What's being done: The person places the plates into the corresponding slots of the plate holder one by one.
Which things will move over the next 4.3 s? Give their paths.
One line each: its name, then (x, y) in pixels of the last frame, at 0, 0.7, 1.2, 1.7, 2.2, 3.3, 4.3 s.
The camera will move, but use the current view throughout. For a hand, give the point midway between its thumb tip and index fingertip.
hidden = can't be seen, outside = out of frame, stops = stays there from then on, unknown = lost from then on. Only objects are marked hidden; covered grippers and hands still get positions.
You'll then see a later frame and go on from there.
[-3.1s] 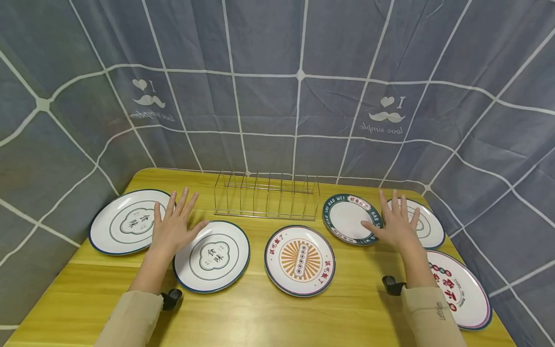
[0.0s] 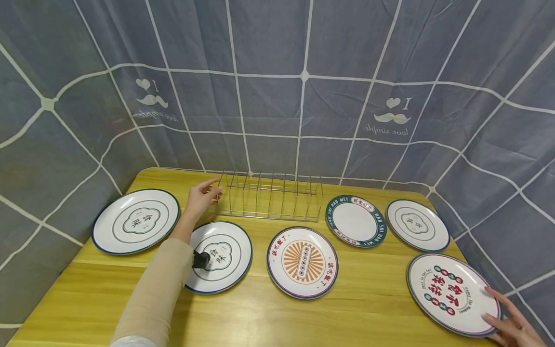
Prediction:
white plate with red characters and purple rim: (454, 295) (415, 236) (386, 193) (320, 167) (273, 161) (242, 176) (239, 181)

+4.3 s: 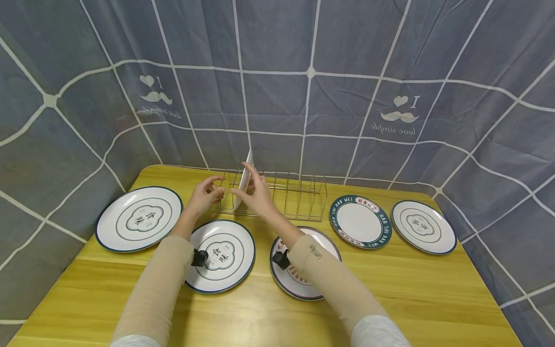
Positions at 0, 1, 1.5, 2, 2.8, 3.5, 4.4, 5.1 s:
small white plate with flower outline: (423, 227) (423, 227) (423, 227) (423, 227) (425, 228) (427, 223) (370, 170) (296, 163)
right hand: (235, 175) (407, 189) (465, 236) (449, 244) (438, 245) (446, 238) (391, 177) (309, 165)

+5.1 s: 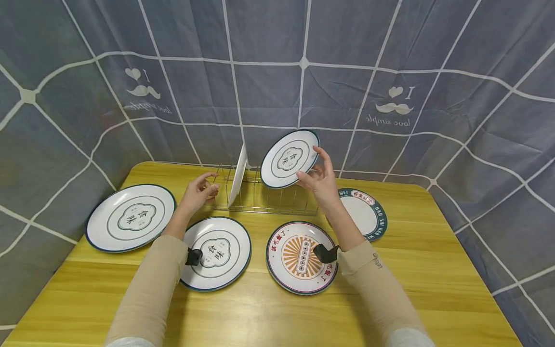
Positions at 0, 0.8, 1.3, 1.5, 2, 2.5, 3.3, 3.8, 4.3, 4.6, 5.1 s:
small white plate with flower outline: (290, 158) (257, 162) (253, 173) stops
plate with teal lettered border: (360, 213) (360, 213) (360, 213) (360, 213) (360, 213) (360, 213) (360, 213) (360, 213) (357, 211) (357, 209) (369, 195)
right hand: (303, 160) (251, 164) (243, 174) (241, 177) (243, 176) (322, 158) (403, 208) (379, 219) (374, 219) (378, 215) (392, 202)

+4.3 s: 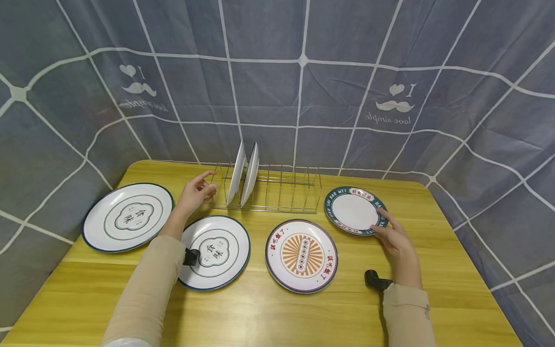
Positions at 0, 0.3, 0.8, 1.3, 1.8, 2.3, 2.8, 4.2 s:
plate with teal lettered border: (356, 211) (356, 209) (369, 195) (357, 169) (310, 163) (282, 160) (266, 169) (263, 176)
right hand: (373, 218) (377, 214) (392, 201) (380, 176) (327, 165) (289, 160) (262, 167) (320, 168)

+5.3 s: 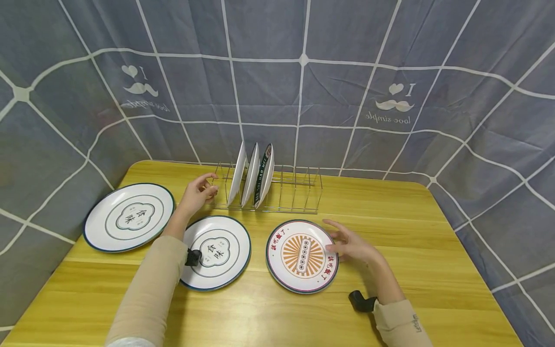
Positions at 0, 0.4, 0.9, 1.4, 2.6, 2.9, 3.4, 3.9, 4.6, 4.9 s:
plate with orange sunburst: (302, 256) (302, 256) (305, 253) (320, 217) (290, 164) (283, 167) (277, 174) stops
left hand: (214, 183) (215, 183) (215, 182) (215, 182) (215, 182) (215, 182) (214, 182) (214, 182) (196, 196) (182, 227)
right hand: (322, 235) (320, 243) (325, 239) (343, 206) (294, 165) (282, 166) (272, 176) (271, 177) (275, 211) (255, 231)

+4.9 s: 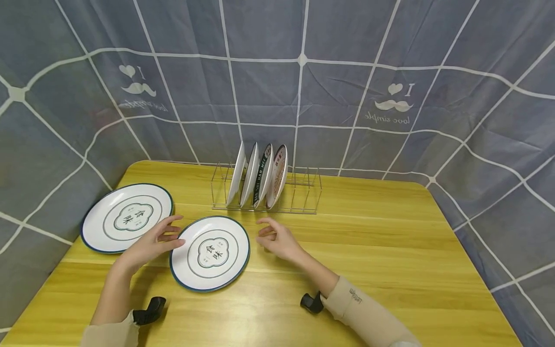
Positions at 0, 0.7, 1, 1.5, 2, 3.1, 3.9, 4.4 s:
blue-rimmed white plate with flower outline: (211, 254) (217, 254) (226, 254) (254, 252) (305, 225) (302, 166) (292, 174) (290, 177)
left hand: (180, 228) (184, 252) (194, 252) (220, 253) (213, 218) (213, 181) stops
right hand: (254, 232) (239, 249) (249, 248) (279, 244) (325, 218) (304, 169) (288, 180) (285, 185)

